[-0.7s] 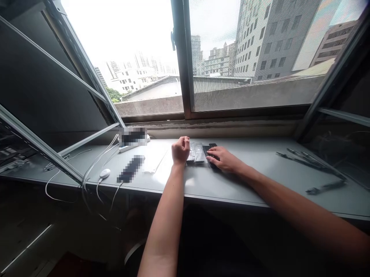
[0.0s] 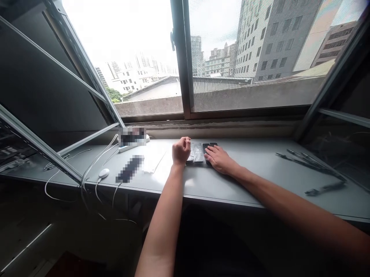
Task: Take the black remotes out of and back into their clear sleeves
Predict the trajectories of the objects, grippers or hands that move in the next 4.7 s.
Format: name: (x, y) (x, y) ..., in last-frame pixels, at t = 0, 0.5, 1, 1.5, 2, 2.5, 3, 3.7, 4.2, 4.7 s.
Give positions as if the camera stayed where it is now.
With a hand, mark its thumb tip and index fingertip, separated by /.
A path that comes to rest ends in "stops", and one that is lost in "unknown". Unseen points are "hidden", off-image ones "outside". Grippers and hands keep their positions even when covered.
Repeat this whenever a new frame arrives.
black remote in clear sleeve: (198, 154) (198, 154) (199, 153) (199, 153) (201, 155) (195, 149) (200, 151) (203, 159) stops
left hand: (187, 139)/(191, 140) (188, 139)/(191, 141) (189, 140)/(192, 142) (190, 139)/(194, 142) (193, 141)/(196, 144) (191, 135)/(190, 139) (192, 137)/(192, 137) (192, 136)/(194, 143) (193, 137)/(194, 146) (194, 137)/(193, 148)
right hand: (206, 156)/(205, 150) (202, 157)/(205, 149) (202, 163)/(200, 163) (204, 158)/(202, 160) (208, 153)/(207, 153) (204, 162)/(203, 163) (202, 156)/(201, 152) (200, 161)/(202, 165) (200, 160)/(203, 163) (201, 159)/(202, 162)

